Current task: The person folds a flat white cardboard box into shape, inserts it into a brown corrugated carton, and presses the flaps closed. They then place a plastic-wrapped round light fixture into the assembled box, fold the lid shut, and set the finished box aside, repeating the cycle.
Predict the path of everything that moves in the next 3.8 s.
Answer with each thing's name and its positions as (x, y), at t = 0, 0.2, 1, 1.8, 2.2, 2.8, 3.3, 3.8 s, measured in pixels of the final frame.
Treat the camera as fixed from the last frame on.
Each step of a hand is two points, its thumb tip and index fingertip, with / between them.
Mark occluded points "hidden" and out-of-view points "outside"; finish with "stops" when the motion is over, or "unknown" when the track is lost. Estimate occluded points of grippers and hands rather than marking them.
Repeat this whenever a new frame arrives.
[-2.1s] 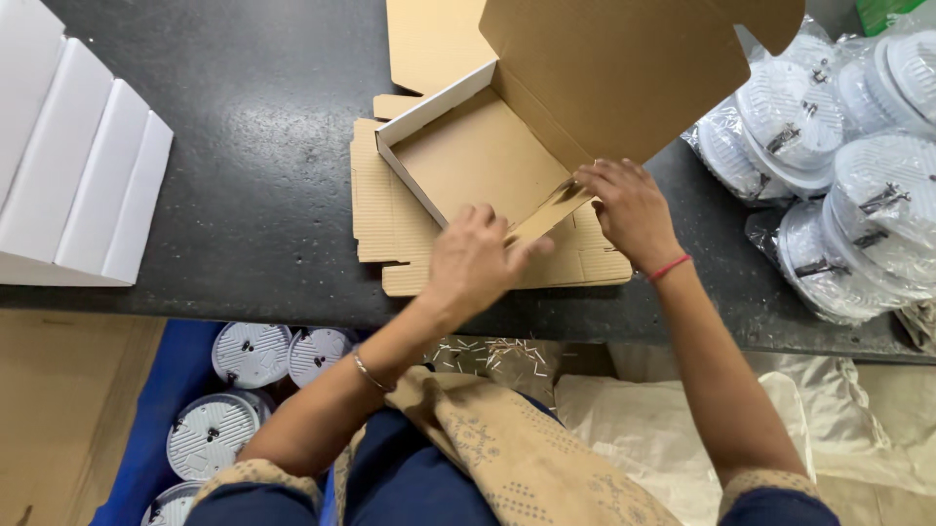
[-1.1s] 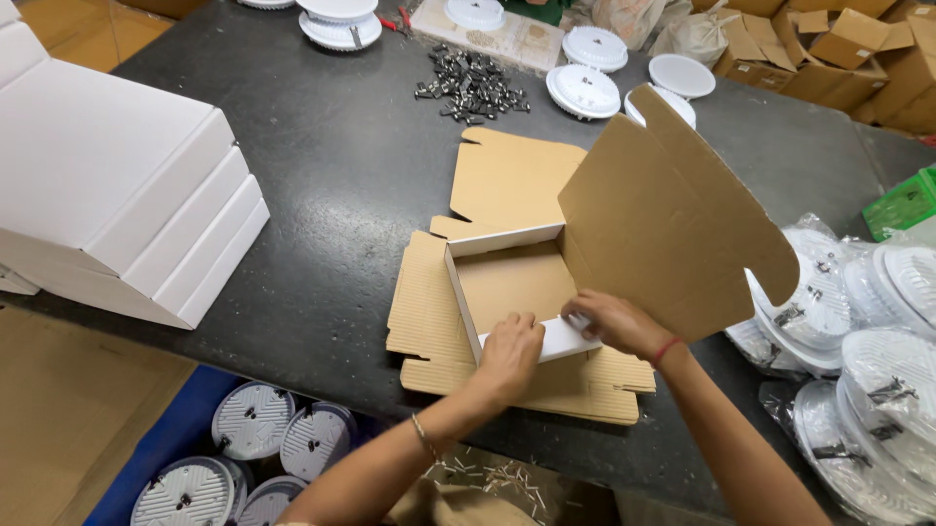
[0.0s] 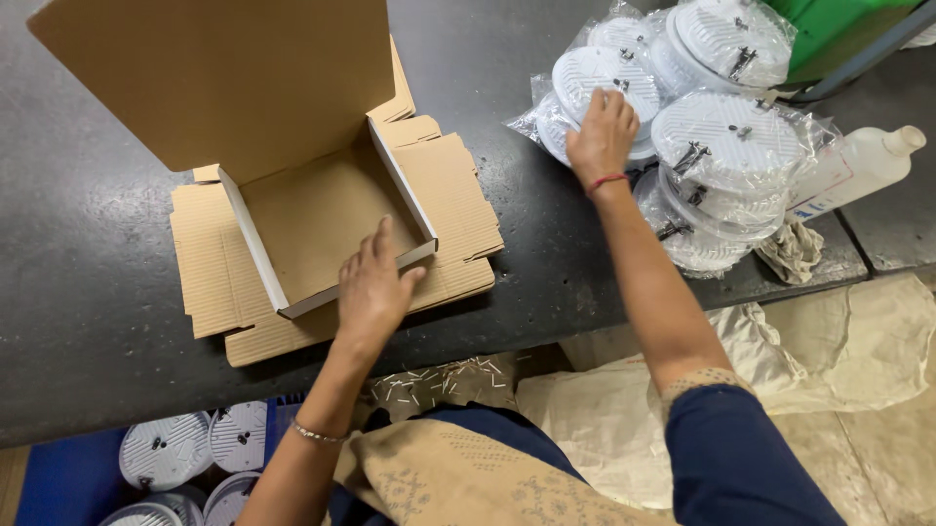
white cardboard mailer box: (325, 205) (325, 207) (308, 200) (318, 194) (340, 230) (325, 219) (297, 130) (308, 115)
plastic-wrapped round light fixture: (603, 86) (595, 92) (310, 213) (320, 230) hidden hidden hidden hidden
left hand: (424, 270)/(380, 214) (374, 283)/(383, 264) (196, 262)/(194, 257) (239, 101)/(198, 59) (256, 275)/(270, 246) (282, 310)/(247, 241) (205, 98)/(170, 78) (190, 20)/(186, 42)
right hand: (567, 128)/(597, 85) (569, 139)/(582, 109) (331, 283)/(316, 245) (403, 116)/(407, 74) (444, 254)/(417, 224) (436, 277)/(415, 228) (414, 84)/(410, 54) (412, 22)/(414, 24)

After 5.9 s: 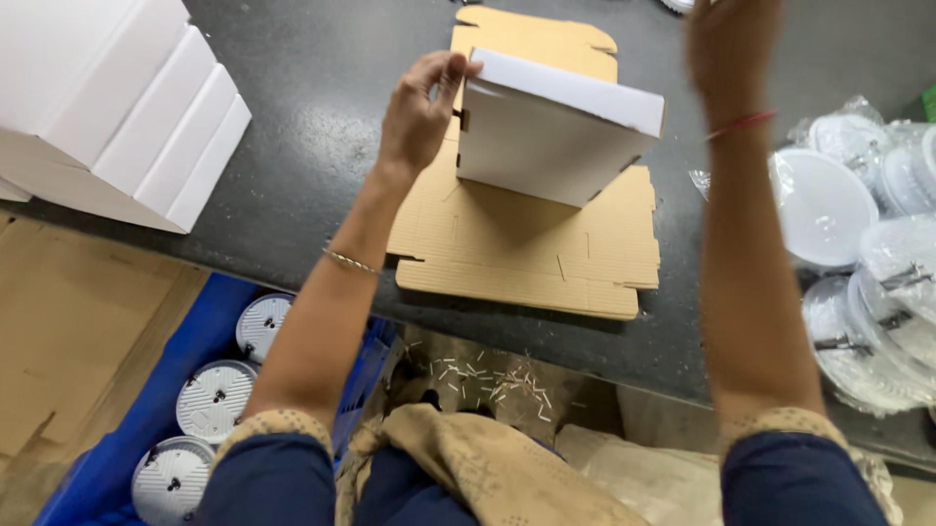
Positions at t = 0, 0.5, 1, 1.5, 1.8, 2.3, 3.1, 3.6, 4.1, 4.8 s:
white cardboard mailer box: (548, 129) (543, 132) (542, 120) (521, 112) (512, 120) (518, 214) (205, 38) outside outside (109, 110)
left hand: (459, 61)/(474, 67) (486, 109)/(465, 52) (503, 111)/(488, 49) (501, 108)/(474, 36) (486, 149)/(475, 80) (424, 246)/(432, 216) (129, 179)/(49, 158) (125, 80)/(49, 38) (116, 68)/(44, 27) (349, 222)/(327, 197)
right hand: (670, 3)/outside (589, 51)/(597, 86) (592, 51)/(598, 86) (510, 20)/(540, 52) (513, 37)/(515, 44) (633, 252)/(602, 257) (350, 135)/(354, 104) (229, 47)/(238, 56) (341, 129)/(324, 145) (624, 262)/(637, 251)

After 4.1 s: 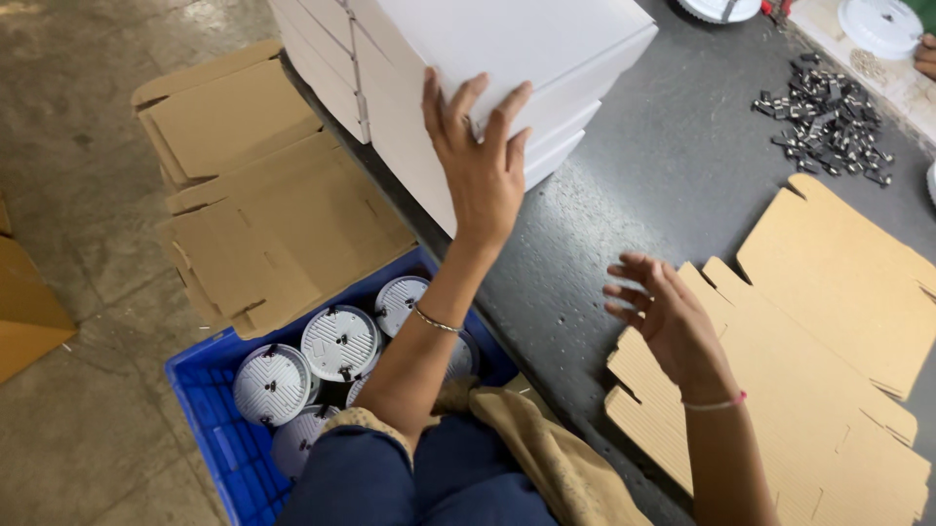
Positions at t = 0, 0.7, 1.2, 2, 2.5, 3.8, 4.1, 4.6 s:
white cardboard mailer box: (505, 51) (528, 125) stops
white cardboard mailer box: (797, 365) (736, 400) (742, 401) (725, 396) (742, 399) (712, 407) (717, 401) (724, 401)
left hand: (532, 126)/(525, 86) (592, 334)/(587, 298) (594, 354)/(592, 318) (600, 361)/(591, 326) (621, 356)/(626, 342) (734, 358)/(743, 331) (761, 333)/(749, 326) (714, 295)/(702, 305)
right hand: (661, 266)/(625, 262) outside (657, 360)/(707, 332) outside outside (793, 423)/(828, 416) (809, 406)/(803, 409) (897, 477)/(851, 455)

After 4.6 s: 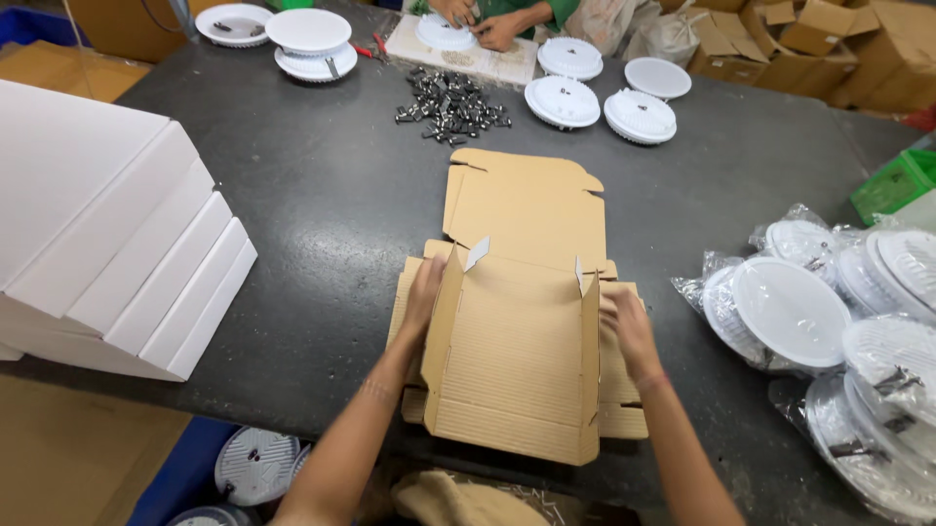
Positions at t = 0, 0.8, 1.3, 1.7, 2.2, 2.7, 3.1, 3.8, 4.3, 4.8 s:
white cardboard mailer box: (519, 329) (519, 335) (520, 329) (533, 323) (532, 333) (507, 376) (520, 372) (525, 363) (532, 336) (526, 334)
left hand: (441, 263)/(447, 274) (472, 430)/(471, 386) (480, 398)/(469, 362) (422, 250)/(446, 251) (441, 242)/(475, 254) (400, 287)/(439, 294) (404, 293)/(451, 309) (436, 308)/(437, 293) (477, 303)/(451, 280) (465, 307)/(448, 280)
right hand: (626, 295)/(605, 301) (534, 485)/(544, 444) (542, 437)/(525, 417) (562, 420)/(544, 407) (548, 426)/(536, 419) (584, 426)/(577, 393) (642, 324)/(636, 321) (572, 415)/(572, 378) (560, 428)/(532, 416) (503, 427)/(524, 376)

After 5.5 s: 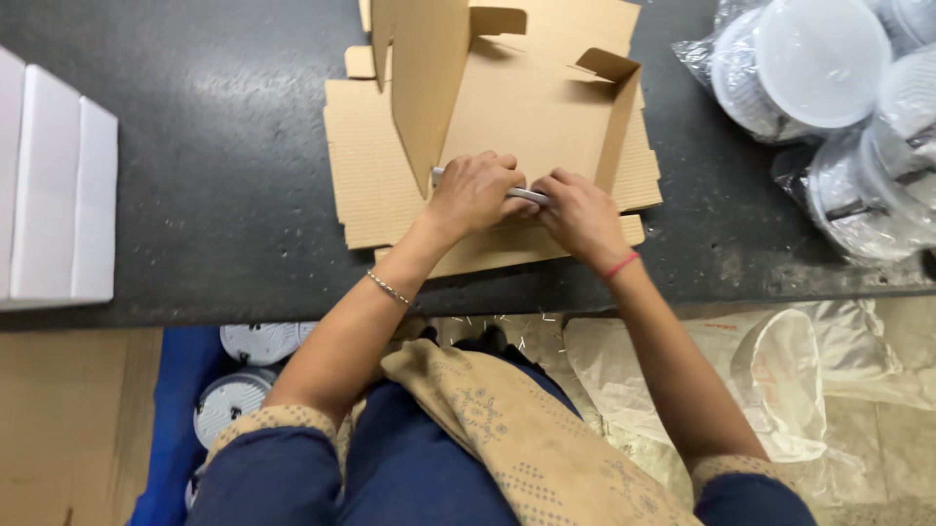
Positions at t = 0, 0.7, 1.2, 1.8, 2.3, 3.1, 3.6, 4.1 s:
white cardboard mailer box: (526, 117) (527, 112) (526, 123) (464, 162) (486, 138) (476, 134) (472, 117) (482, 129)
left hand: (528, 201)/(514, 183) (501, 195)/(490, 183) (440, 151)/(447, 140) (465, 262)/(472, 253) (449, 205)/(456, 188) (485, 242)/(470, 230) (472, 199)/(469, 170) (512, 214)/(484, 217)
right hand: (536, 208)/(539, 196) (531, 208)/(531, 200) (496, 246)/(498, 217) (582, 286)/(572, 244) (592, 233)/(573, 201) (611, 195)/(557, 182) (564, 161)/(530, 136) (514, 211)/(530, 189)

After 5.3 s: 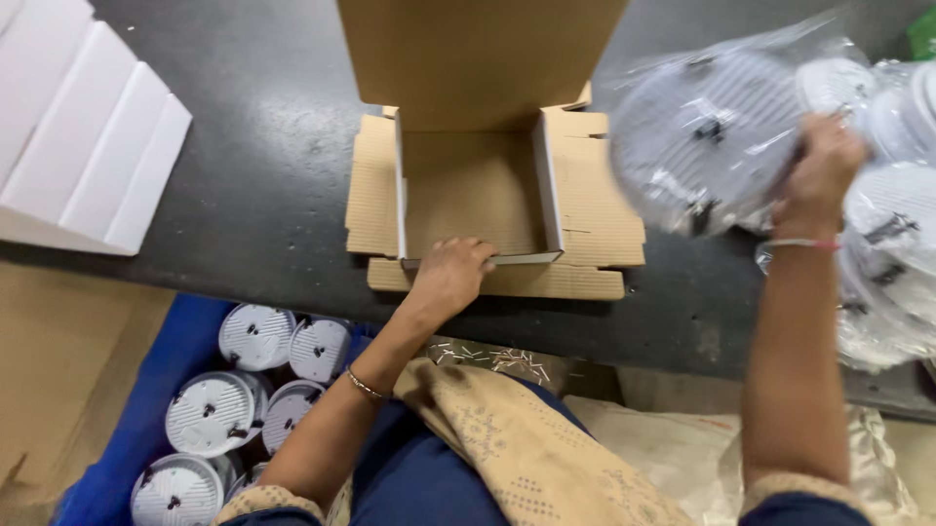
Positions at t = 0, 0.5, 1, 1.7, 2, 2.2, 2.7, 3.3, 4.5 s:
white cardboard mailer box: (472, 175) (478, 177) (478, 163) (455, 197) (479, 217) (493, 198) (500, 102) (510, 77) (509, 88)
plastic-wrapped round light fixture: (709, 139) (468, 192) (468, 192) hidden hidden hidden hidden hidden hidden
left hand: (486, 264)/(489, 252) (364, 200)/(346, 169) (375, 34)/(368, 23) (375, 171)/(402, 144) (395, 273)/(403, 200) (417, 264)/(416, 188) (424, 75)/(390, 23) outside outside
right hand: (800, 120)/(790, 126) (544, 152)/(544, 148) (582, 44)/(605, 20) (573, 211)/(558, 183) (543, 294)/(552, 222) (556, 285)/(559, 218) (613, 97)/(646, 60) (644, 11)/(644, 0) (636, 65)/(632, 40)

